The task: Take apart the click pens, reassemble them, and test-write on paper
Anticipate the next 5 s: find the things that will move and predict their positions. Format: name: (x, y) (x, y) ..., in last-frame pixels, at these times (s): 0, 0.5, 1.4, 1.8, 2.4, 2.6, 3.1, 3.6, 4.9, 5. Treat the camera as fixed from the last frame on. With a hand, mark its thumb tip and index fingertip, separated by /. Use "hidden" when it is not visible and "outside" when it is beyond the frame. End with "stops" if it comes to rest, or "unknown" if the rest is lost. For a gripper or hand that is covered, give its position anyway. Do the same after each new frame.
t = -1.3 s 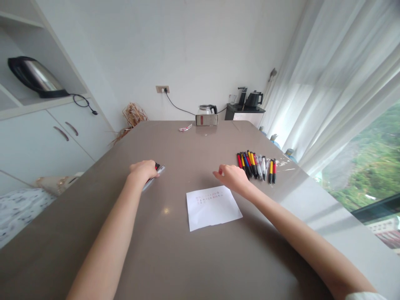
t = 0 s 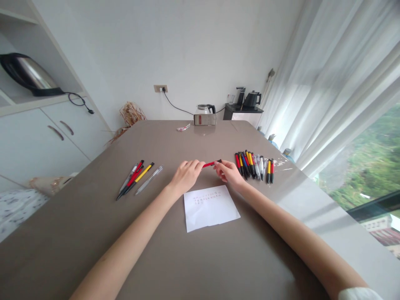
red click pen barrel: (209, 165) (214, 166) stops
black pen clicker cap: (219, 162) (230, 162) stops
left hand: (202, 170)/(204, 166) (200, 174)/(203, 168) (199, 169)/(198, 164) (197, 169)/(197, 168) (195, 167)/(196, 173) (197, 168)/(198, 164) (195, 167)/(195, 167) (197, 170)/(197, 165) (195, 166)/(195, 173) (194, 166)/(196, 172)
right hand: (218, 163)/(217, 170) (223, 161)/(224, 171) stops

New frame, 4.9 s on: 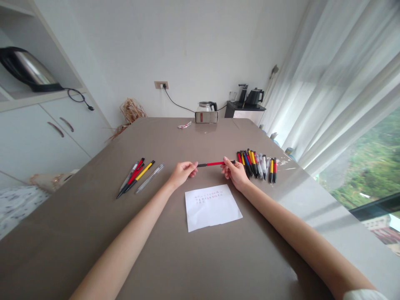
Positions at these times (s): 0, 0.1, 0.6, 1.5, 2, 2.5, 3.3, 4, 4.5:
red click pen barrel: (217, 163) (217, 163) (217, 163) (217, 163) (218, 162) (213, 164) (216, 168) (215, 168) (212, 171)
black pen grip tip: (202, 165) (202, 165) (202, 164) (200, 164) (197, 161) (192, 158) (208, 162) (195, 160) (189, 176)
black pen clicker cap: (233, 162) (233, 162) (234, 162) (234, 162) (234, 162) hidden hidden hidden (241, 184)
left hand: (196, 165)/(197, 172) (196, 164)/(197, 171) (196, 165)/(196, 168) (194, 163)/(194, 170) (190, 160)/(191, 162) (187, 156)/(188, 157) (204, 157)/(203, 157) (193, 154)/(192, 156) (195, 168)/(192, 167)
right hand: (226, 159)/(224, 168) (227, 159)/(224, 168) (227, 159)/(224, 168) (227, 159)/(224, 168) (228, 159)/(224, 167) (221, 165)/(220, 166) (215, 170)/(209, 165) (214, 171)/(212, 172) (212, 175)/(211, 173)

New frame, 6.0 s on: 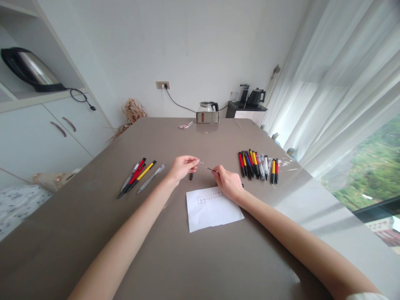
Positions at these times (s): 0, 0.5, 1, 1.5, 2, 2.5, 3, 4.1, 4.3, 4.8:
red click pen barrel: (217, 172) hidden hidden hidden hidden hidden hidden (222, 163) (219, 161) (221, 158)
thin ink refill: (211, 170) (212, 168) (211, 168) (211, 168) (213, 167) (200, 168) (204, 165) hidden hidden hidden
left hand: (200, 162)/(200, 161) (199, 169)/(201, 168) (203, 173)/(199, 175) (202, 169)/(197, 171) (211, 164)/(211, 164) (202, 160)/(200, 160) (205, 169)/(202, 167) (221, 172)/(221, 169) (216, 169)/(218, 169) (214, 166)/(218, 167)
right hand: (215, 174)/(216, 173) (217, 174)/(215, 171) (216, 173)/(214, 172) (216, 173)/(215, 171) (216, 173)/(215, 172) (220, 176)/(216, 172) (219, 175)/(216, 174) (231, 154)/(227, 151) (225, 157)/(222, 154) (217, 163)/(217, 165)

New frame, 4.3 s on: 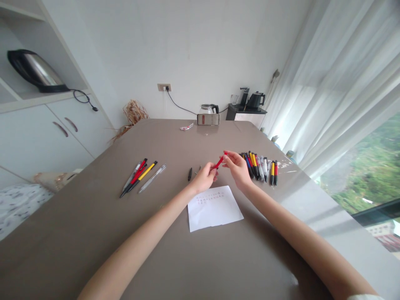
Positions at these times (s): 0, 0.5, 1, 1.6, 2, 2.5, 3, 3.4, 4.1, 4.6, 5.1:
black pen clicker cap: hidden hidden (212, 169) (206, 176) stops
left hand: (217, 170)/(218, 170) (215, 167)/(218, 168) (212, 170)/(216, 168) (209, 169)/(210, 170) (208, 172)/(207, 171) (202, 166)/(202, 167) (203, 177)/(200, 177) (200, 176)/(197, 175) (200, 173)/(200, 173) (217, 171)/(216, 171) (213, 166)/(212, 168)
right hand: (225, 158)/(222, 155) (218, 164)/(217, 166) (226, 161)/(225, 164) (226, 162)/(226, 166) (225, 163)/(226, 167) (225, 163)/(225, 166) (225, 163)/(225, 167) (225, 163)/(224, 167) (224, 163)/(224, 167) (225, 161)/(226, 165) (222, 164)/(222, 163)

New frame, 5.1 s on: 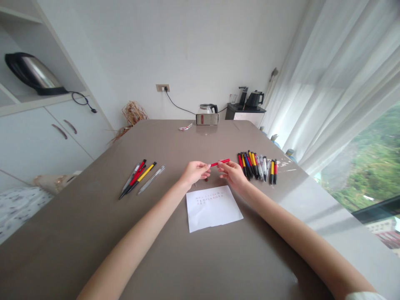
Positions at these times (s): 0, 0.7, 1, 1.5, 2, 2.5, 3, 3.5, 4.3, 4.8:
red click pen barrel: (220, 163) (208, 162) (206, 160) (199, 155) (199, 155) (199, 156) (199, 160) (213, 166) (195, 154) (194, 156)
left hand: (212, 165)/(211, 168) (203, 157)/(201, 156) (199, 155)/(198, 155) (192, 149)/(190, 149) (192, 148)/(190, 149) (192, 149)/(190, 150) (191, 153)/(194, 152) (208, 169)/(212, 164) (198, 158)/(199, 156) (196, 159)/(198, 154)
right hand: (221, 164)/(221, 163) (218, 166)/(216, 166) (218, 167)/(217, 166) (216, 172)/(214, 171) (215, 173)/(214, 172) (218, 176)/(211, 167) (217, 171)/(213, 166) (214, 170)/(211, 168) (210, 163)/(207, 161) (212, 178)/(207, 172)

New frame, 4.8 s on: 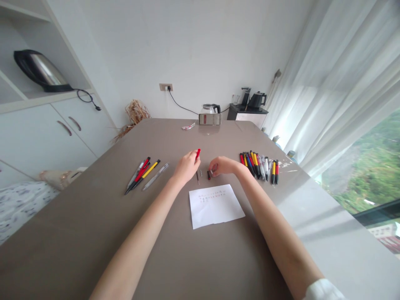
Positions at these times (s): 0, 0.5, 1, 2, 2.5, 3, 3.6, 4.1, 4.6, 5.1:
red click pen barrel: (198, 155) (196, 155) (203, 157) (201, 153) (201, 154) (204, 156) (198, 151) (185, 149) stops
thin ink refill: (198, 177) (198, 177) (198, 177) (198, 177) (198, 177) (198, 177) (198, 177) (198, 177) (196, 168) (199, 171)
white click plunger: (211, 172) (210, 170) (207, 150) hidden hidden hidden hidden hidden hidden hidden
small white click cam: (216, 174) (216, 174) (216, 174) (215, 173) (212, 166) (206, 148) hidden hidden hidden hidden
left hand: (199, 158)/(201, 154) (199, 158)/(200, 157) (203, 162)/(204, 162) (204, 158)/(205, 155) (205, 159)/(205, 155) (205, 162)/(208, 159) (200, 156)/(201, 154) (189, 152)/(190, 151) (185, 154)/(189, 152) (188, 149)/(190, 154)
right hand: (214, 177)/(210, 172) (212, 171)/(211, 172) (211, 146)/(208, 148) (218, 176)/(214, 172) (214, 167)/(213, 168) (210, 147)/(207, 146) (209, 147)/(205, 145) (197, 180)/(197, 177) (201, 183)/(197, 180) (202, 181)/(204, 177)

